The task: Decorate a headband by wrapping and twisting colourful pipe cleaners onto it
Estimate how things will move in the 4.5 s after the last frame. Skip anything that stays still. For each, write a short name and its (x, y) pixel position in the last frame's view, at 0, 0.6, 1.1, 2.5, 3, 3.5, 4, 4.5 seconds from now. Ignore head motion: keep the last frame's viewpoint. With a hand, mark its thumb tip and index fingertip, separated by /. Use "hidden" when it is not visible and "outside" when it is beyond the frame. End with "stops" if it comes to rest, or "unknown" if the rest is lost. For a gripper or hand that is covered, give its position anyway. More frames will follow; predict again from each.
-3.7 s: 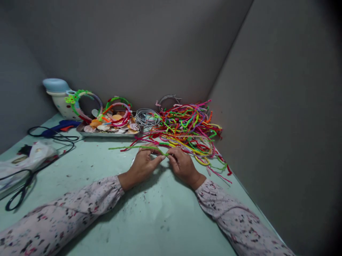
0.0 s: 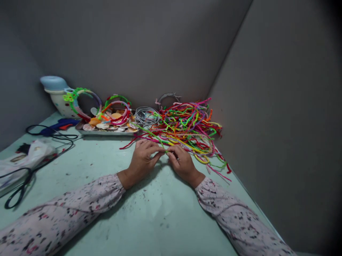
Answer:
green pipe cleaner: (154, 137) (163, 150) (164, 151) (164, 152) (164, 152) (164, 152) (164, 153) (172, 148)
thin headband with purple wrapping: (166, 151) (166, 152) (166, 152) (166, 152) (165, 153) (166, 153) (166, 154) (166, 141)
left hand: (164, 153)/(165, 151) (163, 153)/(165, 152) (164, 153)/(164, 152) (163, 153)/(164, 155) (163, 153)/(162, 156) (163, 153)/(162, 156) (163, 153)/(161, 157) (168, 164)/(170, 162)
right hand: (169, 153)/(166, 152) (169, 153)/(166, 153) (169, 154)/(166, 153) (169, 154)/(166, 153) (168, 155)/(165, 155) (168, 155)/(165, 154) (168, 156)/(165, 155) (177, 146)/(175, 145)

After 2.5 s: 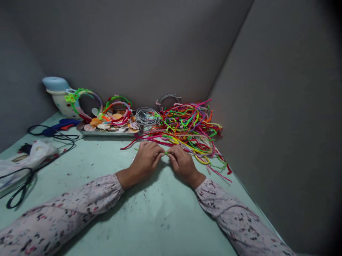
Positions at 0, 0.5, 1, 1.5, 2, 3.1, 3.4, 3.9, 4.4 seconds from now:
green pipe cleaner: (165, 152) (164, 153) (164, 153) (164, 154) (173, 148) (146, 177) (147, 176) (147, 180) (146, 175)
thin headband with purple wrapping: (166, 153) (166, 154) (166, 153) (166, 154) (166, 141) (166, 150) stops
left hand: (164, 154)/(164, 155) (163, 154)/(163, 157) (163, 153)/(162, 156) (163, 154)/(161, 158) (169, 164)/(171, 162) (163, 154)/(164, 151) (163, 153)/(164, 152) stops
right hand: (169, 155)/(166, 154) (169, 156)/(165, 155) (168, 156)/(166, 155) (168, 156)/(165, 156) (178, 147)/(175, 145) (170, 154)/(167, 152) stops

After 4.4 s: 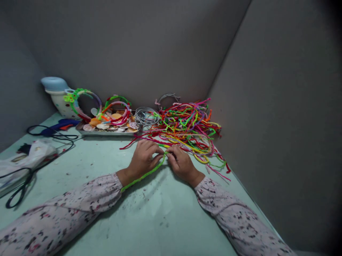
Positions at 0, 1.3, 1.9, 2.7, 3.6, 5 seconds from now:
green pipe cleaner: (145, 175) (147, 140) (148, 140) (147, 144) (149, 140) (146, 140)
thin headband with purple wrapping: (166, 151) (165, 154) (167, 152) (174, 154) (169, 149) (169, 150)
left hand: (163, 154)/(162, 153) (162, 154)/(162, 153) (161, 153)/(162, 154) (164, 159)/(166, 160) (161, 151)/(161, 155) (162, 153)/(161, 156)
right hand: (169, 155)/(165, 153) (167, 156)/(164, 154) (171, 154)/(166, 148) (175, 148)/(175, 142) (171, 152)/(168, 147) (173, 152)/(171, 153)

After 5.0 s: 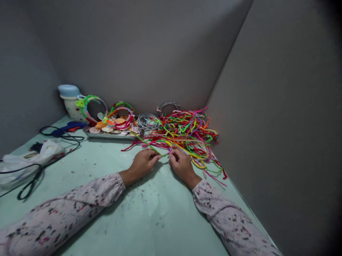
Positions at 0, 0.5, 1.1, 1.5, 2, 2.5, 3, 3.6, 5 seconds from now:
green pipe cleaner: (147, 144) (148, 143) (146, 141) (147, 141) (148, 134) (147, 135) (140, 130) (142, 132) (146, 130)
thin headband with purple wrapping: (168, 154) (168, 152) (168, 147) (167, 148) (167, 142) (165, 143) (161, 135) (161, 138) (160, 140)
scissors with red and yellow handles: (196, 160) (196, 160) (196, 160) (193, 156) (194, 155) (200, 153) (192, 155) (175, 148) (170, 146)
left hand: (160, 156)/(160, 158) (160, 153)/(159, 157) (158, 150)/(157, 154) (158, 151)/(158, 155) (157, 142)/(155, 148) (156, 142)/(153, 149) (151, 137)/(150, 143) (153, 139)/(152, 144) (151, 138)/(149, 145)
right hand: (171, 155)/(169, 157) (179, 150)/(177, 152) (198, 153)/(196, 153) (196, 156)/(192, 154) (196, 156)/(195, 157) (202, 151)/(200, 156) (195, 152)/(191, 156) (178, 154)/(177, 142) (175, 153)/(169, 142)

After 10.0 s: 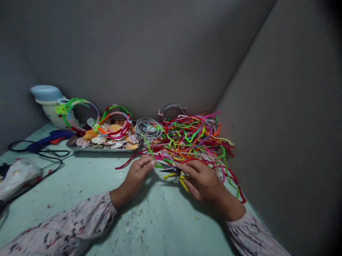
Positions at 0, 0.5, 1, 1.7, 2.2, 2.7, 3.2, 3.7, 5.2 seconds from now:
thin headband with purple wrapping: (167, 163) (167, 163) (167, 162) (169, 165) (170, 165) (168, 169) (170, 156) (170, 161) (174, 160)
scissors with red and yellow handles: (181, 175) (180, 175) (194, 181) (181, 183) (179, 185) stops
left hand: (156, 161)/(152, 170) (157, 162)/(153, 170) (154, 158)/(150, 167) (157, 161)/(155, 169) (157, 162)/(156, 170) (159, 164)/(158, 172) (160, 152)/(159, 161) (163, 158)/(164, 160) (159, 158)/(157, 163)
right hand: (186, 180)/(177, 165) (186, 180)/(176, 166) (195, 184)/(183, 174) (186, 182)/(179, 177) (172, 170)/(170, 164) (169, 165)/(170, 172) (178, 162)/(176, 153) (174, 162)/(170, 160) (176, 165)/(178, 152)

